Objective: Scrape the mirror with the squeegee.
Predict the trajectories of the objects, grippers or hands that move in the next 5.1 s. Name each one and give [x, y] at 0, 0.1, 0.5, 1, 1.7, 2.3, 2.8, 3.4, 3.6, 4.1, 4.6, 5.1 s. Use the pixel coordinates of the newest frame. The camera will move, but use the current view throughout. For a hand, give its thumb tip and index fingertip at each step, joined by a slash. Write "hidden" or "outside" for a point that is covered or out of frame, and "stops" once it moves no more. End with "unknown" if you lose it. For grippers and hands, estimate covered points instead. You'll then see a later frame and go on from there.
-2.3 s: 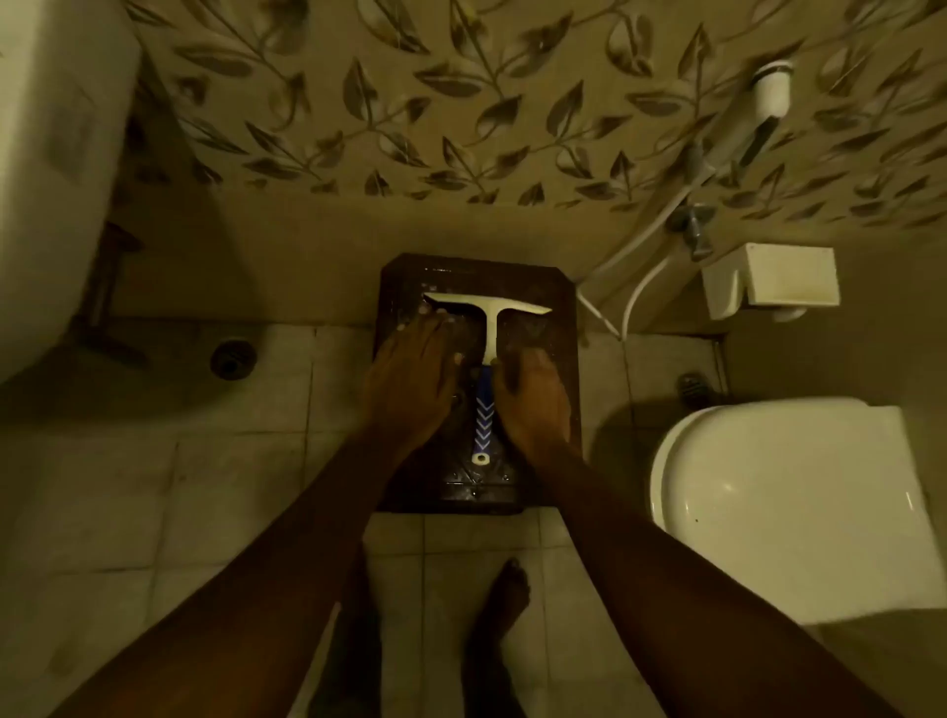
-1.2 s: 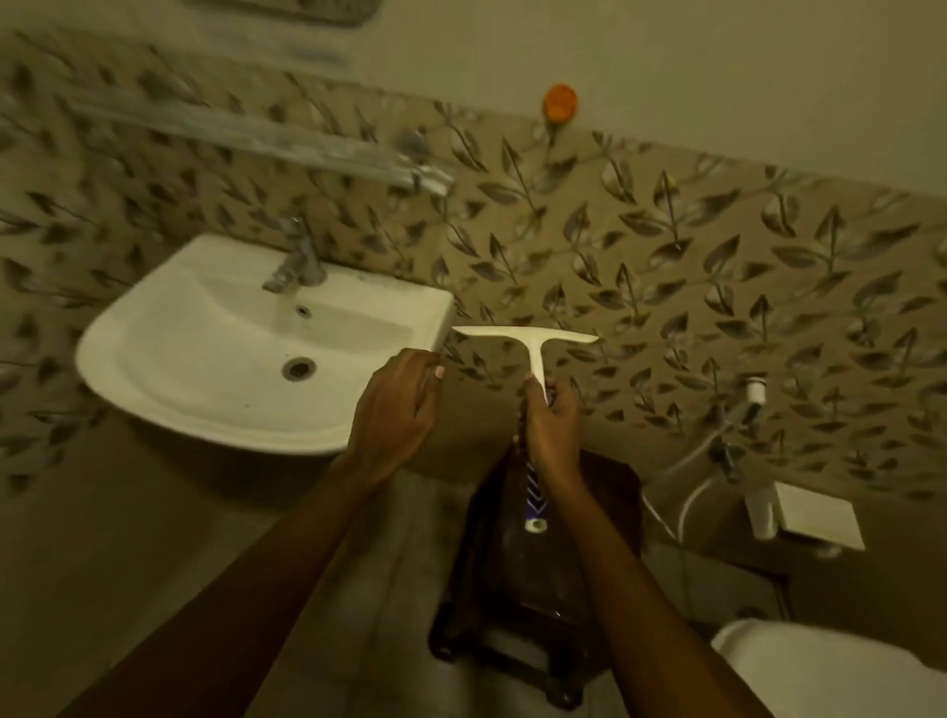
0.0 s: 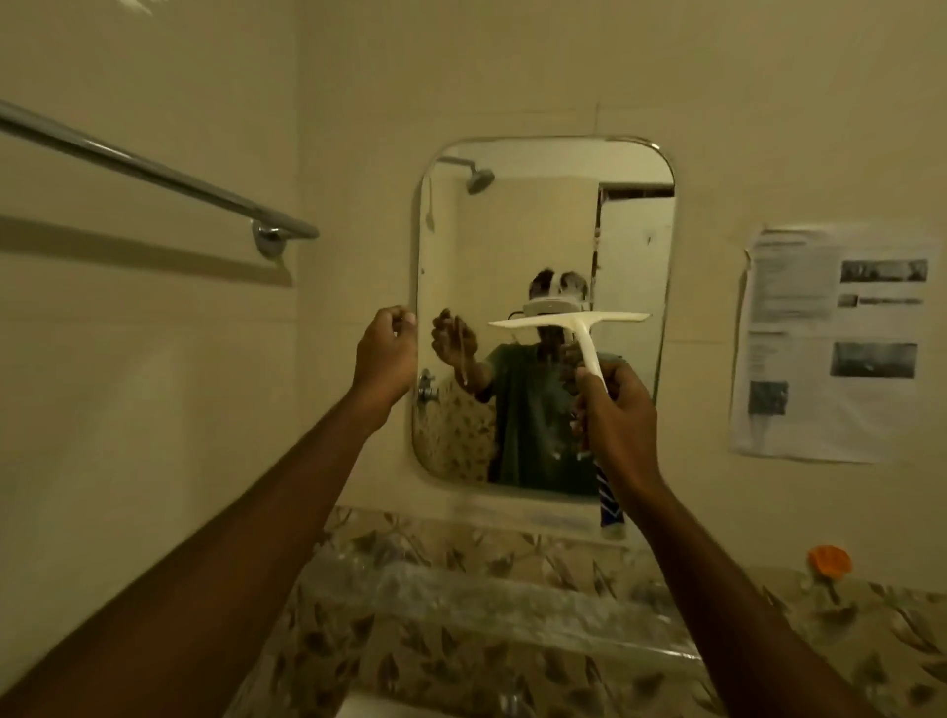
white squeegee with blue patterned handle: [592, 367] [590, 338] [593, 225] [608, 192] [638, 182] [636, 188] [623, 295] [645, 178] [638, 175] [618, 263] [622, 255] [639, 188]
left hand: [410, 312]/[409, 306] [409, 288]/[405, 280] [424, 250]/[417, 257] [411, 236]/[420, 276] [415, 238]/[423, 268] stops
right hand: [585, 371]/[581, 365] [581, 340]/[578, 330] [587, 222]/[587, 234] [598, 187]/[599, 210] [630, 152]/[629, 205] [621, 174]/[631, 182] [608, 300]/[609, 321] [630, 163]/[641, 173] [626, 172]/[634, 181] [606, 259]/[608, 281] [613, 243]/[609, 284] [632, 167]/[632, 205]

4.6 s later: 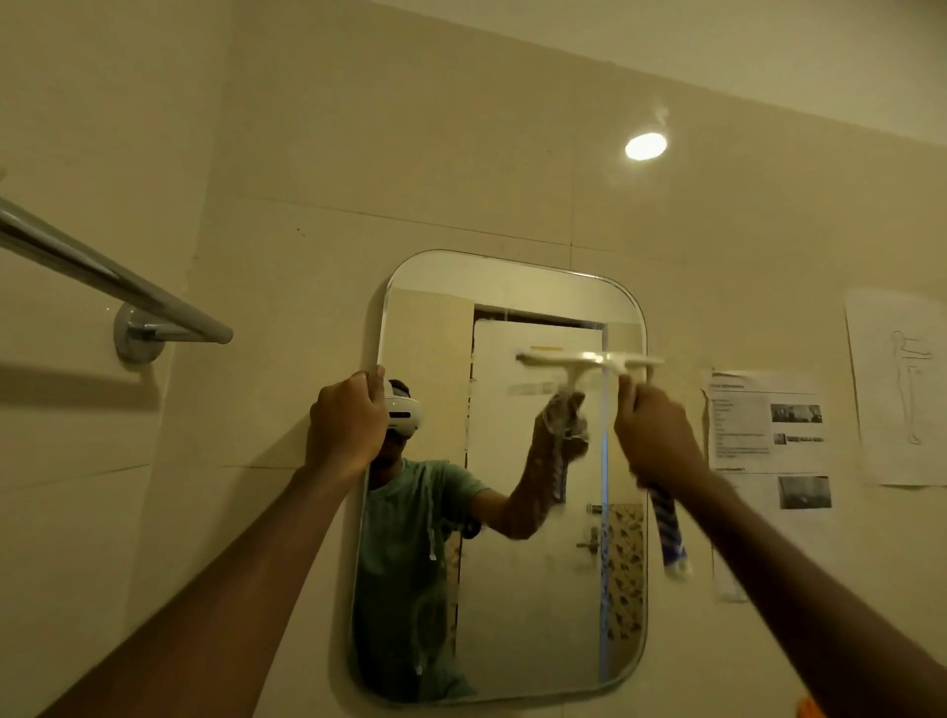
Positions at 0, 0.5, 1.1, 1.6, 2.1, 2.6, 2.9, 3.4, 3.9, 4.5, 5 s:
white squeegee with blue patterned handle: [629, 392] [638, 326] [641, 325] [651, 332] [650, 477] [644, 512] [648, 437] [657, 583] [639, 653] [640, 640] [644, 587]
left hand: [375, 359]/[373, 393] [376, 360]/[372, 392] [375, 361]/[370, 391] [379, 361]/[371, 393] [379, 366]/[367, 405] [377, 370]/[367, 405] [379, 381]/[364, 425] [375, 418]/[366, 468] [375, 417]/[367, 463] [362, 422]/[360, 448] [365, 424]/[359, 451]
right hand: [619, 379]/[613, 422] [632, 306]/[628, 341] [633, 305]/[632, 341] [644, 309]/[641, 354] [638, 458]/[633, 502] [636, 505]/[628, 548] [642, 415]/[633, 455] [644, 556]/[637, 609] [629, 637]/[618, 679] [634, 631]/[619, 667] [640, 574]/[628, 616]

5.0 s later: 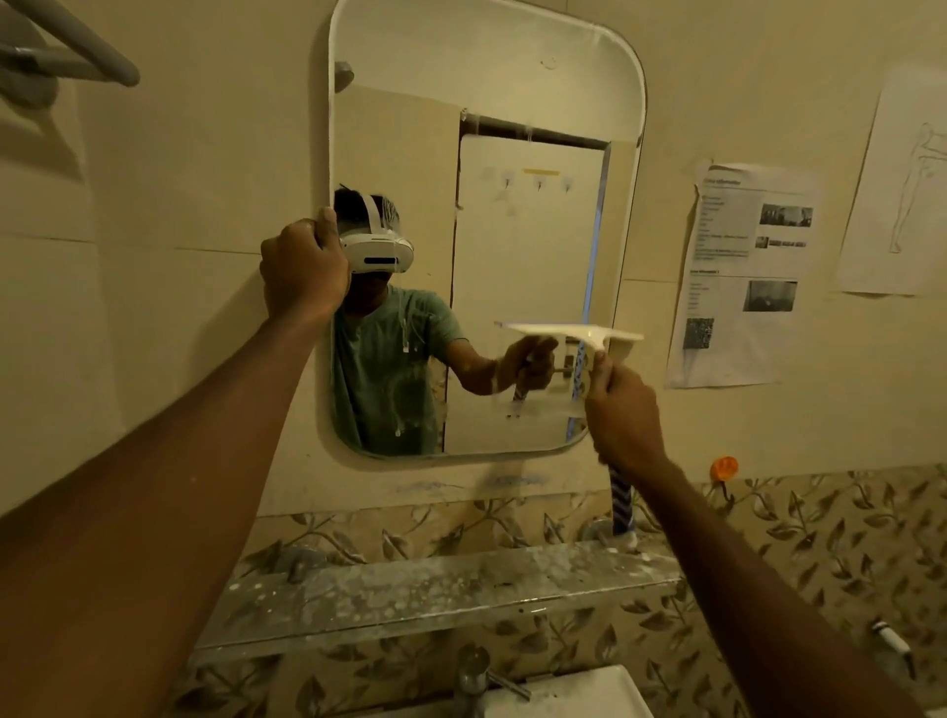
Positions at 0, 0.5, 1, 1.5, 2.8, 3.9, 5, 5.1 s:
white squeegee with blue patterned handle: [601, 366] [603, 398] [597, 384] [572, 68] [558, 111] [523, 366] [543, 339] [533, 397]
left hand: [324, 204]/[323, 241] [324, 205]/[323, 240] [326, 203]/[328, 240] [324, 201]/[329, 241] [326, 202]/[329, 246] [325, 207]/[333, 255] [323, 229]/[325, 269] [322, 232]/[323, 271]
right hand: [598, 354]/[583, 390] [599, 384]/[581, 422] [592, 375]/[577, 416] [569, 18]/[557, 88] [550, 93]/[546, 140] [517, 355]/[505, 402] [539, 327]/[525, 370] [524, 395]/[510, 430]

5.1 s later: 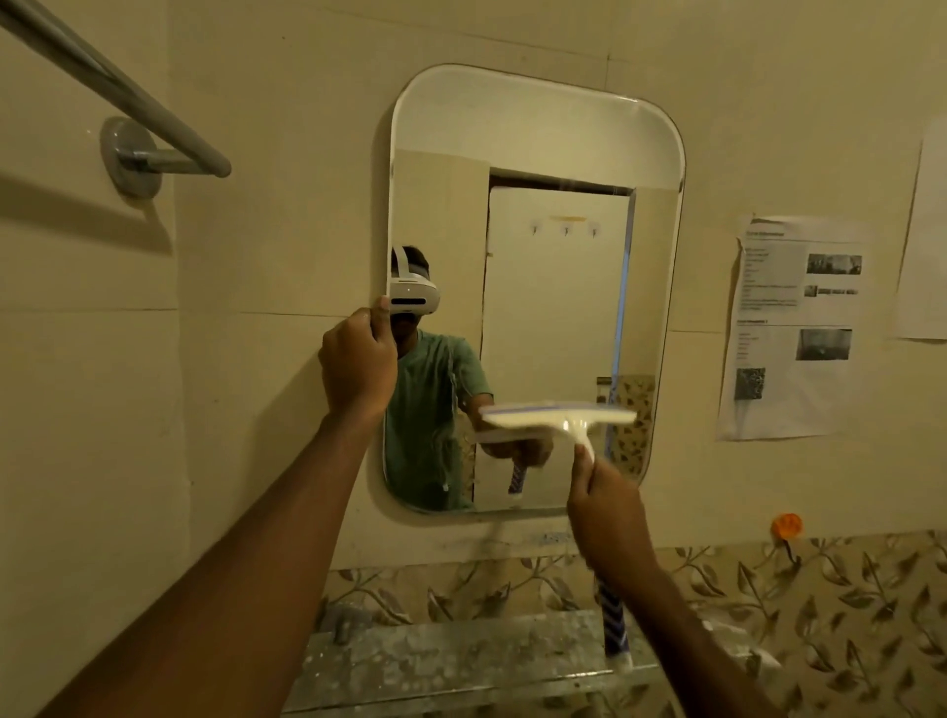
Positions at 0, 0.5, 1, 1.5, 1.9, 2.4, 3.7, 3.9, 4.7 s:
white squeegee with blue patterned handle: [584, 453] [597, 540] [638, 543] [630, 490] [544, 225] [493, 187] [485, 247] [485, 293] [490, 317]
left hand: [381, 295]/[378, 330] [381, 295]/[374, 328] [382, 295]/[375, 326] [382, 295]/[375, 328] [369, 295]/[386, 343] [353, 302]/[376, 334] [356, 306]/[385, 341] [353, 304]/[385, 340] [338, 299]/[389, 329]
right hand: [575, 451]/[562, 487] [591, 527]/[586, 583] [636, 533]/[629, 582] [624, 481]/[615, 529] [539, 199]/[526, 248] [477, 165]/[477, 218] [475, 233]/[469, 282] [475, 268]/[470, 314] [482, 291]/[474, 342]

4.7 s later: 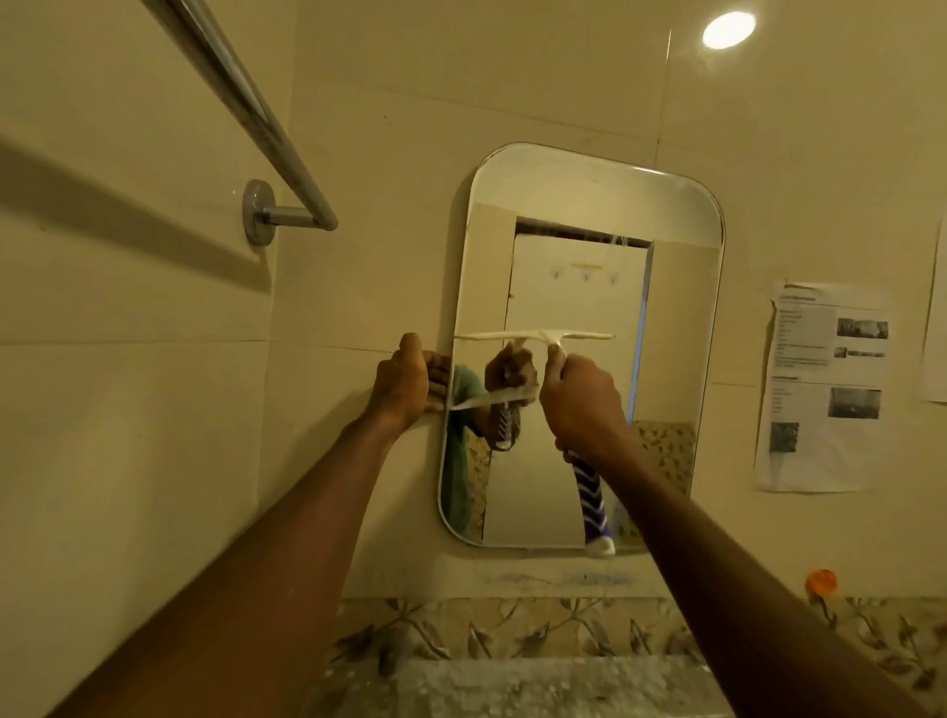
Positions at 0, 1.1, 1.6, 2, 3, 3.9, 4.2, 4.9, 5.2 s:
white squeegee with blue patterned handle: [556, 363] [550, 454] [531, 529] [526, 556] [532, 520] [632, 516] [634, 584] [686, 601] [590, 557]
left hand: [412, 338]/[452, 367] [446, 365]/[453, 369] stops
right hand: [550, 340]/[540, 385] [540, 441]/[529, 484] [524, 516]/[509, 559] [520, 549]/[508, 589] [521, 516]/[508, 549] [629, 509]/[613, 548] [629, 579]/[618, 622] [683, 593]/[671, 639] [586, 556]/[568, 590]

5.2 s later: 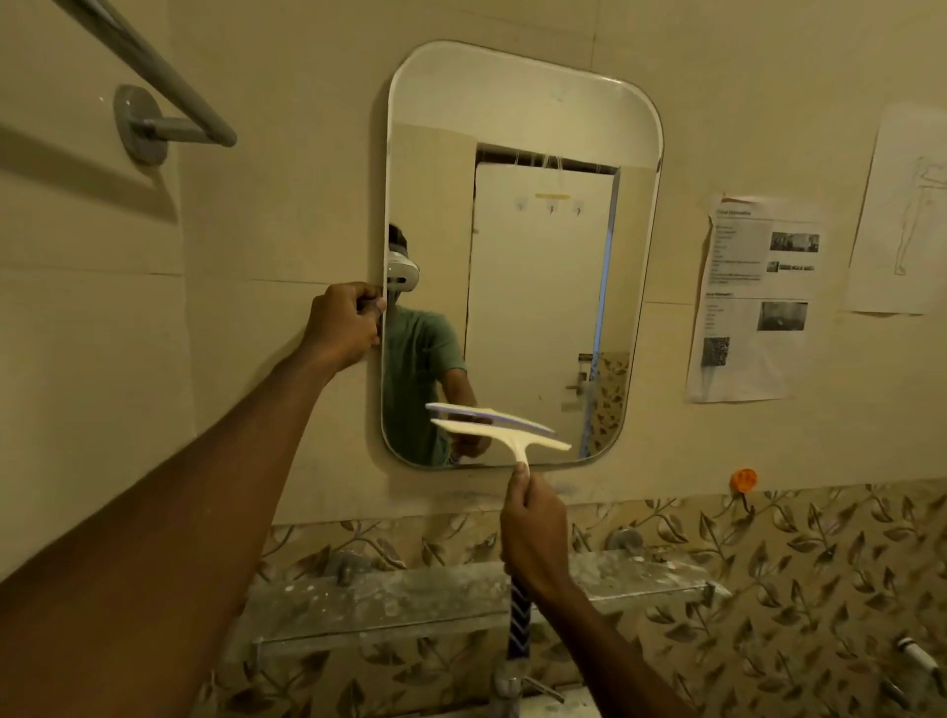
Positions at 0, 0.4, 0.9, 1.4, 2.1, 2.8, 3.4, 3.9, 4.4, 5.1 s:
white squeegee with blue patterned handle: [522, 468] [602, 344] [525, 323] [474, 165] [567, 92] [610, 110] [687, 151] [669, 231] [634, 131] [571, 184]
left hand: [380, 299]/[383, 293] [380, 298]/[380, 291] [380, 298]/[383, 295] [375, 303]/[384, 292] [400, 161]/[386, 159] stops
right hand: [519, 467]/[502, 498] [604, 330]/[578, 352] [512, 316]/[504, 353] [465, 159]/[474, 202] [561, 66]/[554, 118] [597, 98]/[598, 151] [681, 136]/[682, 191] [659, 221]/[648, 257] [628, 118]/[610, 137] [561, 180]/[549, 209]

